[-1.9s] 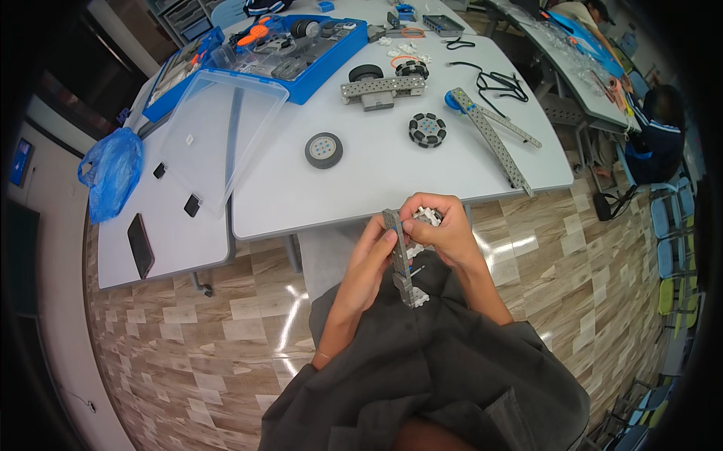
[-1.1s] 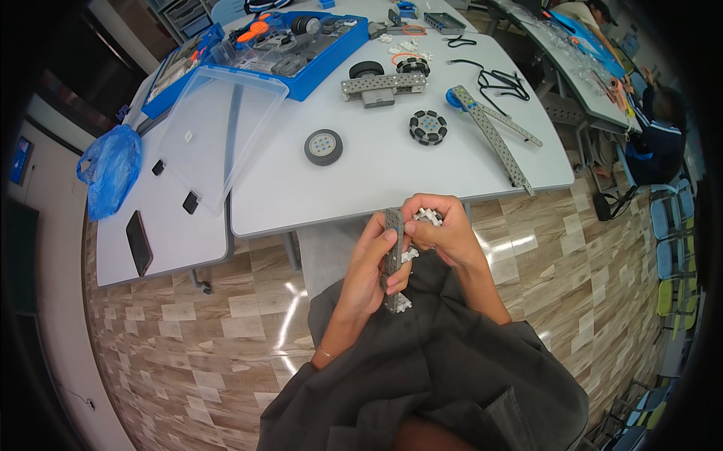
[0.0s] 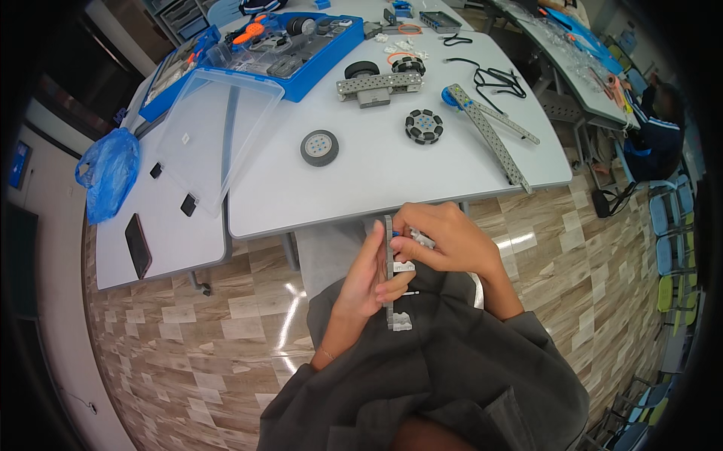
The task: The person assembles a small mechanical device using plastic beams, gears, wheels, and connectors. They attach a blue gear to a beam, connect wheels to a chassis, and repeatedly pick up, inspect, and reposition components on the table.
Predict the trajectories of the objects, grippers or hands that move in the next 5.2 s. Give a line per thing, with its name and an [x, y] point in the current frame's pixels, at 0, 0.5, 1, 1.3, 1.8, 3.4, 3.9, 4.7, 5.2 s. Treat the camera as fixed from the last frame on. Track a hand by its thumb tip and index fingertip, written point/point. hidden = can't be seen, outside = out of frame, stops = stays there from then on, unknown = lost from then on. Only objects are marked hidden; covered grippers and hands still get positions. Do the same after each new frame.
grey perforated beam with white connectors: [390, 271] [362, 273] [358, 262] stops
bunch of small white and grey connectors: [421, 238] [458, 213] [459, 177] [459, 141] [450, 52] [439, 71] [437, 66] [438, 62] hidden
small blue pin: [395, 233] [434, 223] hidden hidden hidden hidden hidden hidden hidden
left hand: [373, 224]/[399, 245] [333, 213]/[358, 261] [326, 209]/[349, 242] [325, 209]/[349, 241] [319, 214]/[343, 245] stops
right hand: [397, 243]/[403, 235] [439, 220]/[440, 226] [453, 156]/[456, 167] [450, 118]/[454, 127] [436, 34]/[433, 42] [444, 71]/[436, 62] [439, 73]/[432, 59] [444, 68]/[428, 56] [441, 65]/[420, 57]

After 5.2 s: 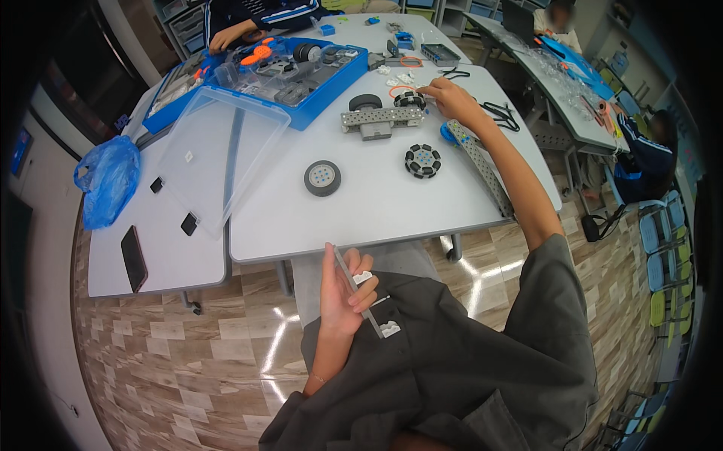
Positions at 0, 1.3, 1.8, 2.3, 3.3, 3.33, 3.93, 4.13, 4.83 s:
grey perforated beam with white connectors: [357, 292] [366, 247] [364, 246] [383, 256] [379, 263] [378, 262] [382, 215] [389, 218] [367, 256]
bunch of small white and grey connectors: hidden [396, 216] [392, 216] [442, 87] hidden hidden hidden hidden hidden
left hand: [325, 245]/[348, 273] [390, 225]/[387, 220] [390, 228]/[383, 225] [407, 241]/[404, 230] [350, 233]/[380, 225] [348, 235]/[377, 224] [301, 225]/[317, 203] [284, 249]/[304, 243] [363, 266]/[364, 257]
right hand: [439, 99]/[420, 91] [402, 233]/[404, 214] [407, 213]/[401, 202] [440, 89]/[444, 88] [399, 232]/[392, 217] [393, 246]/[385, 229] [393, 251]/[392, 225] [402, 249]/[399, 229] [386, 287]/[382, 261]

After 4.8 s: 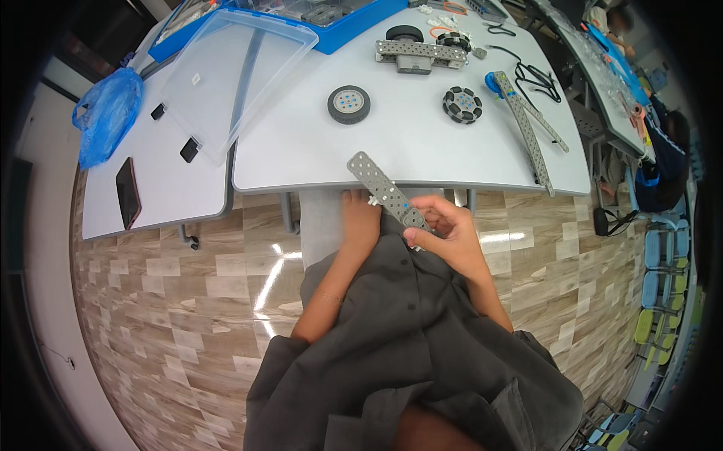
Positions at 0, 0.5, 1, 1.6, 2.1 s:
grey perforated beam with white connectors: [390, 197] [387, 193] [397, 191] [411, 185] [419, 183]
left hand: [375, 208]/[378, 199] [380, 197]/[381, 186] [394, 192]/[401, 184] [416, 200]/[432, 202] [399, 205]/[394, 201]
right hand: [406, 234]/[405, 205] [403, 231]/[400, 206] [409, 225]/[407, 204] [422, 222]/[419, 199] [430, 218]/[428, 196]

